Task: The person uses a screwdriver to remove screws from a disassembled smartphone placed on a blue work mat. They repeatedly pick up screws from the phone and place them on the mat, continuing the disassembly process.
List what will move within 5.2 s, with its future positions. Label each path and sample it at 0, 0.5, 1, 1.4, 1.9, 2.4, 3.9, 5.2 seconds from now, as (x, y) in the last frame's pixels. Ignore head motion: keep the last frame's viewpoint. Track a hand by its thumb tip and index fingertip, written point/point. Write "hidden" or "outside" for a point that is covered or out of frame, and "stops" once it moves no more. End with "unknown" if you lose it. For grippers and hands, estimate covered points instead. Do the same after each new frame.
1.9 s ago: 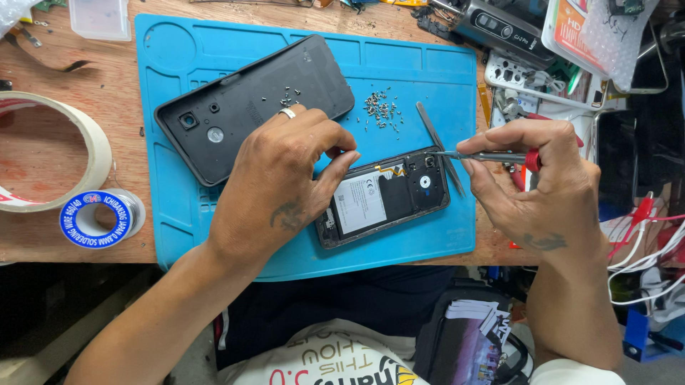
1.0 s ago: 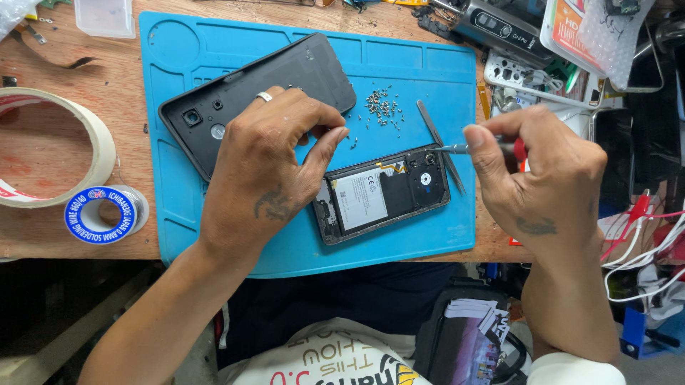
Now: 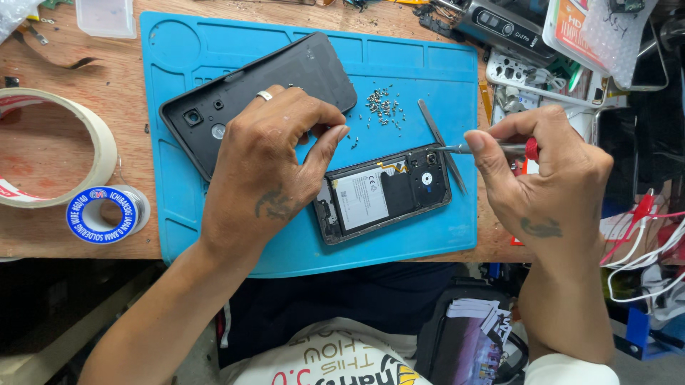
silver precision screwdriver with red cap: (492, 149) (500, 148) (496, 149) (490, 157) (505, 148) (513, 145) (433, 150) (381, 110)
left hand: (345, 131)/(338, 129) (345, 134)/(337, 129) (346, 133)/(339, 132) (346, 135)/(338, 130) (343, 141)/(337, 134) (345, 141)/(339, 134) (306, 112)/(300, 110) (224, 57)/(220, 58)
right hand: (469, 143)/(500, 130) (483, 136)/(520, 133) (477, 148)/(509, 127) (467, 157)/(502, 123) (477, 146)/(524, 109) (485, 150)/(537, 116) (428, 160)/(443, 140) (357, 112)/(406, 93)

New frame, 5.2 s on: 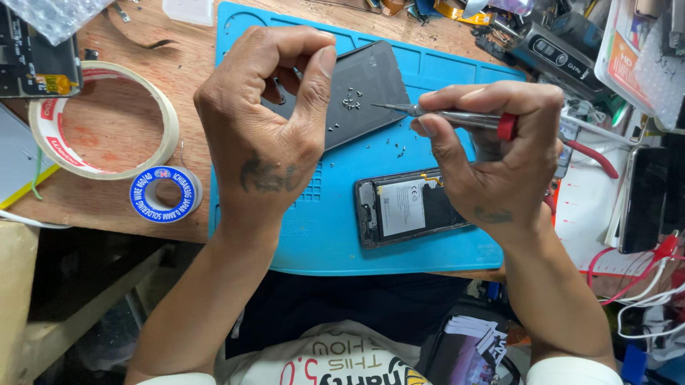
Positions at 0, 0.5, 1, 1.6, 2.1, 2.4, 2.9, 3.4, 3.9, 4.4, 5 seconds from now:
silver precision screwdriver with red cap: (455, 117) (435, 109) (432, 108) (489, 106) (499, 113) (499, 117) (508, 125) (537, 208) (530, 210) (520, 209) (520, 206)
left hand: (332, 51)/(329, 50) (343, 57)/(339, 53) (350, 70)/(348, 62) (367, 117)/(369, 96) (391, 124)/(384, 116) (394, 124)/(387, 118) (398, 135)/(400, 104) (388, 114)/(397, 93) (381, 111)/(391, 99) (380, 109)/(385, 97) (379, 106)/(384, 97)
right hand: (430, 116)/(485, 103) (411, 110)/(458, 91) (402, 109)/(451, 92) (473, 105)/(528, 92) (482, 108)/(539, 95) (479, 118)/(541, 101) (487, 128)/(555, 106) (511, 202)/(564, 192) (503, 203)/(544, 188) (495, 201)/(527, 187) (488, 195)/(528, 190)

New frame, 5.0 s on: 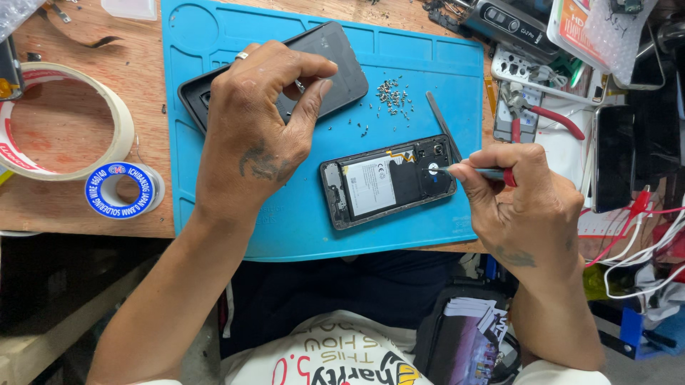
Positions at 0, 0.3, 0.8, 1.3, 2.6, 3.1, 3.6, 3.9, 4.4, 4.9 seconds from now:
silver precision screwdriver with red cap: (483, 173) (480, 176) (494, 159) (349, 115) (448, 81) (449, 89) (464, 103) (518, 194) (497, 217) (486, 213)
left hand: (328, 84)/(332, 74) (321, 74)/(325, 65) (249, 26)/(251, 12) (252, 31)/(250, 9) (345, 102)/(339, 97) (349, 108)/(340, 102) (351, 114)/(344, 86) (345, 94)/(345, 73) (339, 89)/(339, 83) (333, 88)/(336, 79)
right hand: (452, 165)/(490, 156) (448, 174)/(492, 164) (456, 162)/(524, 146) (324, 120)/(359, 101) (430, 84)/(486, 66) (426, 84)/(484, 72) (438, 100)/(502, 90) (491, 185)/(549, 185) (476, 210)/(518, 208) (460, 217)/(503, 198)

